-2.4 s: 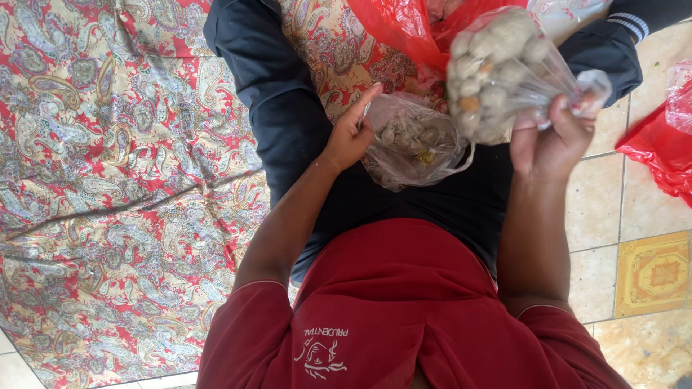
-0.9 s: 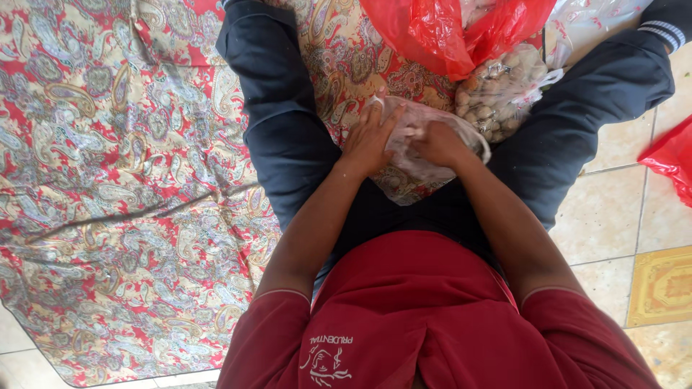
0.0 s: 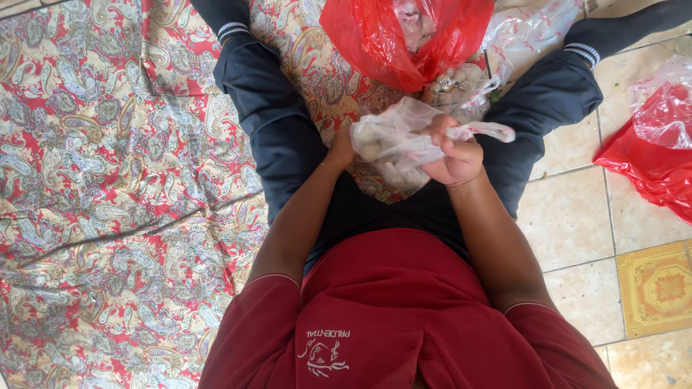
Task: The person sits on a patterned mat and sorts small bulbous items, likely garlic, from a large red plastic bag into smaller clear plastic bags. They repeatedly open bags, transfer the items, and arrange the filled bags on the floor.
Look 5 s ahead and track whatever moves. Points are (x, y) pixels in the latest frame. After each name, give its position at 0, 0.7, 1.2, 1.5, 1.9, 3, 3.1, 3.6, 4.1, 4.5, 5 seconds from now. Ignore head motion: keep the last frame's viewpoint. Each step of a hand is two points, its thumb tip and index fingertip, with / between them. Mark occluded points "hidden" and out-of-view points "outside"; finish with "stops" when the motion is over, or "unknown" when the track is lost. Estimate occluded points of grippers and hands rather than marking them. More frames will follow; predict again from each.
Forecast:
clear bag with a few balls: (398, 143) (386, 141) (372, 144) (383, 118) (429, 127) (422, 180) (415, 173) (394, 144) (403, 158) (398, 160) (406, 147)
clear plastic bag with handles: (398, 175) (386, 170) (388, 173) (388, 163) (382, 134) (377, 126) (374, 123) (355, 104) (343, 117) stops
left hand: (365, 142)/(375, 133) (381, 135)/(390, 122) (399, 147)/(404, 135) (359, 159)/(356, 150) (358, 133)/(362, 110) (389, 156)/(400, 140) (388, 148)/(394, 137) (365, 137)/(369, 110) (401, 151)/(401, 135) (391, 153)/(390, 143) (389, 150)/(395, 140)
right hand: (448, 146)/(441, 140) (414, 150)/(422, 139) (405, 121)/(411, 113) (441, 116)/(444, 106) (464, 102)/(462, 81) (432, 194)/(427, 187) (438, 182)/(434, 172) (407, 154)/(406, 133) (409, 146)/(409, 136) (415, 148)/(413, 133) (397, 151)/(397, 144)

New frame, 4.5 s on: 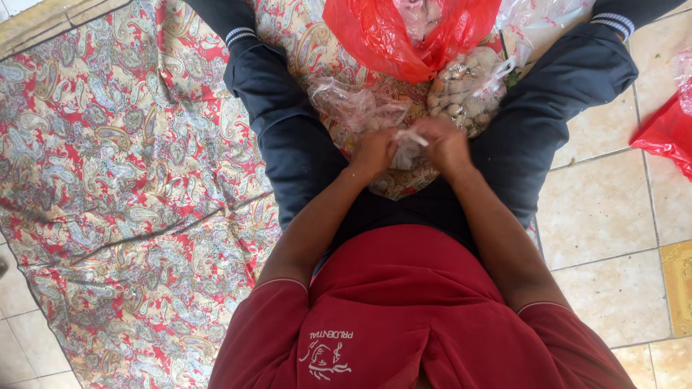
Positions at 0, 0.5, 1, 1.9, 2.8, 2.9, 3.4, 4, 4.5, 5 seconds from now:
clear bag with a few balls: (407, 149) (416, 136) (414, 102) outside outside outside outside (422, 74) (420, 16) outside
left hand: (399, 142)/(399, 133) (397, 140)/(403, 129) (391, 88)/(390, 82) outside (355, 49)/(344, 8) (356, 41)/outside (409, 10)/(417, 2) (387, 95)/(391, 85) outside/(367, 3) outside
right hand: (423, 136)/(420, 121) (407, 140)/(407, 133) (449, 91)/(447, 91) outside outside outside outside (466, 80)/(453, 78) outside outside

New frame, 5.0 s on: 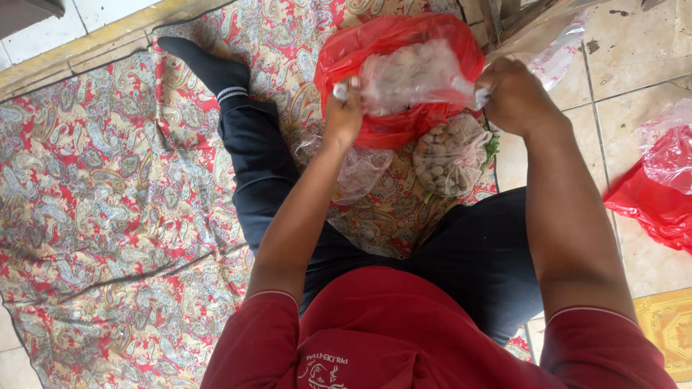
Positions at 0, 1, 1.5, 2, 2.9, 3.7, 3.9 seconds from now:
left hand: (358, 80)/(365, 83) (346, 90)/(338, 85) (385, 95)/(369, 60) (376, 100)/(382, 77) (370, 101)/(371, 62) (302, 141)/(290, 127) (254, 185)/(222, 171)
right hand: (488, 99)/(475, 92) (466, 58)/(473, 37) (439, 96)/(440, 70) (420, 90)/(417, 80) (450, 128)/(433, 88) (493, 111)/(486, 98) (602, 57)/(598, 53)

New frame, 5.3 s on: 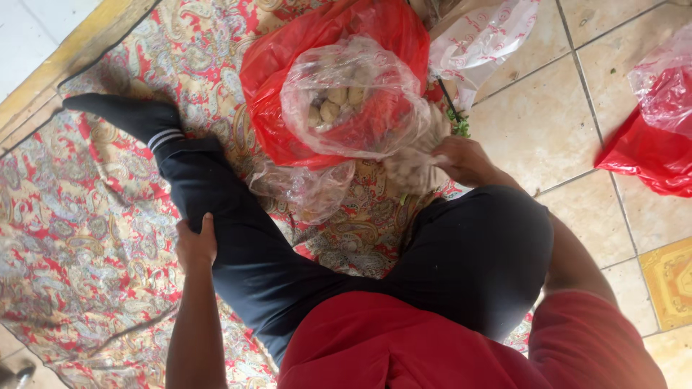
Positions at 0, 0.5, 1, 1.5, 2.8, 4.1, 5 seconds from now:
large knotted clear bag of balls: (416, 162) (526, 171) (505, 158) stops
clear bag with a few balls: (348, 99) (348, 99) (348, 99) (348, 99) (348, 99) (379, 180) (376, 167)
clear plastic bag with red print: (484, 38) (484, 38) (475, 18) (515, 58) stops
bunch of green herbs: (457, 123) (457, 123) (457, 123) (418, 142) (404, 147) stops
left hand: (209, 213)/(185, 220) (218, 210)/(194, 216) (213, 208)/(189, 215) (209, 207)/(185, 215) (302, 144)/(272, 132) (345, 177)/(350, 170) (350, 177)/(340, 161)
right hand: (435, 164)/(435, 157) (546, 179)/(542, 177) (473, 67)/(461, 42) (447, 134)/(450, 111) (398, 90)/(400, 66) (413, 151)/(395, 144) (404, 151)/(395, 140)

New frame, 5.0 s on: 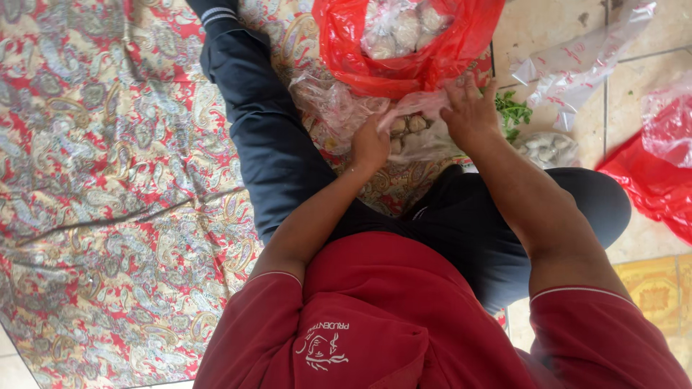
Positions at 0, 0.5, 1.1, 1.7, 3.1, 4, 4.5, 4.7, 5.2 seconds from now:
clear bag with a few balls: (415, 128) (438, 135) (433, 119) (450, 111) (429, 120) (419, 116) (448, 116) stops
clear plastic bag with handles: (333, 108) (333, 108) (333, 108) (333, 108) (333, 108) (328, 67) (333, 93) (329, 102) (329, 100)
left hand: (385, 131)/(381, 111) (402, 134)/(405, 120) (391, 112)/(391, 91) (405, 122)/(401, 91) (391, 117)/(389, 103) (314, 70)/(316, 61) (324, 107)/(309, 78) (310, 110)/(302, 94) (301, 105)/(296, 99)
right hand: (449, 121)/(442, 108) (494, 138)/(476, 122) (491, 120)/(491, 105) (419, 134)/(413, 123) (450, 137)/(453, 129) (443, 126)/(445, 94) (395, 134)/(391, 126) (393, 168)/(392, 163) (404, 149)/(398, 143)

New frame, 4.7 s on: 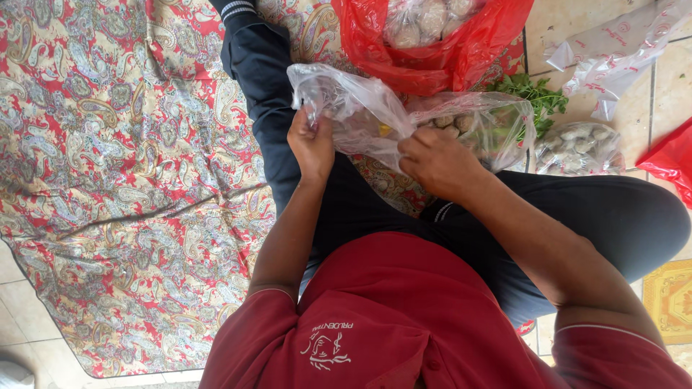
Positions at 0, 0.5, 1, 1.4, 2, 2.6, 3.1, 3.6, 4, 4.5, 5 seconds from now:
clear bag with a few balls: (476, 126) (476, 126) (476, 126) (470, 124) (491, 127) (507, 117) (500, 109) outside outside outside outside
clear plastic bag with handles: (348, 108) (348, 106) (309, 86) (337, 80) stops
left hand: (328, 114)/(320, 98) (319, 109)/(314, 104) (283, 100)/(252, 90) (409, 121)/(399, 111) (396, 122)/(398, 118) (399, 146)/(376, 95) (419, 152)/(414, 97) (399, 59)/outside (390, 31)/outside (371, 10)/(379, 11) (363, 7)/(384, 13)
right hand: (415, 173)/(414, 167) (427, 153)/(420, 147) (541, 93)/(561, 70) (518, 126)/(521, 101) (521, 118)/(521, 93) (518, 125)/(509, 96) (538, 94)/(533, 82) outside outside (486, 14)/outside outside

